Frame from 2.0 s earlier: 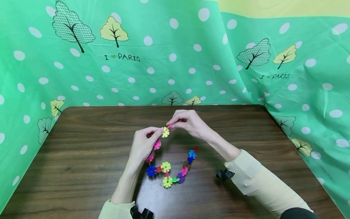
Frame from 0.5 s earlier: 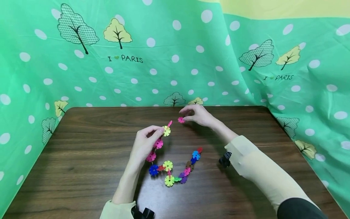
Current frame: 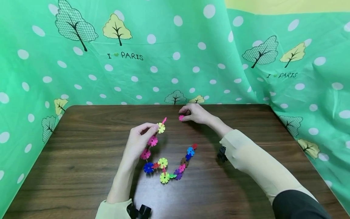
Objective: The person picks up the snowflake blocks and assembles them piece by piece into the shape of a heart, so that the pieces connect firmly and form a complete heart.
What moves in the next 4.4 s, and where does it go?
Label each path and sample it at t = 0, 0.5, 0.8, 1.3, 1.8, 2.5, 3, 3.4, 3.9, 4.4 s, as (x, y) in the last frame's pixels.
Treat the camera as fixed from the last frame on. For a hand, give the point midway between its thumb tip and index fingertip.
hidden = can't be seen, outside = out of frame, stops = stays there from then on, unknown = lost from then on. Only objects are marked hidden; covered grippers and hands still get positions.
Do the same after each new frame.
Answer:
pink snowflake block: (182, 118) (184, 117) (185, 116) (189, 117) (190, 113) (183, 114) (182, 116) (184, 117) (179, 118) (176, 118)
left hand: (164, 127) (164, 128) (165, 128) (165, 128) (166, 128) (168, 129) (168, 129) (168, 130) (170, 131) (171, 132)
right hand: (185, 117) (187, 119) (189, 120) (192, 118) (195, 112) (188, 112) (187, 114) (189, 115) (184, 116) (181, 117)

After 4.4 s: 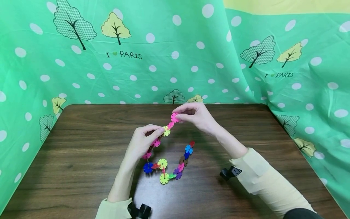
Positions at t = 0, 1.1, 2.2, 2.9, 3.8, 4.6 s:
multicolored snowflake block chain: (162, 164) (163, 164) (165, 165) (164, 166) (160, 171) (159, 174)
pink snowflake block: (175, 117) (173, 120) (175, 121) (171, 122) (165, 126) (164, 128)
right hand: (180, 116) (178, 119) (180, 117) (177, 119) (189, 128) (190, 150)

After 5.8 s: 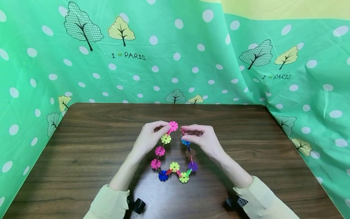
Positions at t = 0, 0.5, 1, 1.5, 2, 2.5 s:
multicolored snowflake block chain: (174, 167) (174, 168) (172, 170) (176, 164) (179, 155) (180, 136)
left hand: (177, 127) (178, 128) (180, 128) (182, 127) (181, 122) (168, 126)

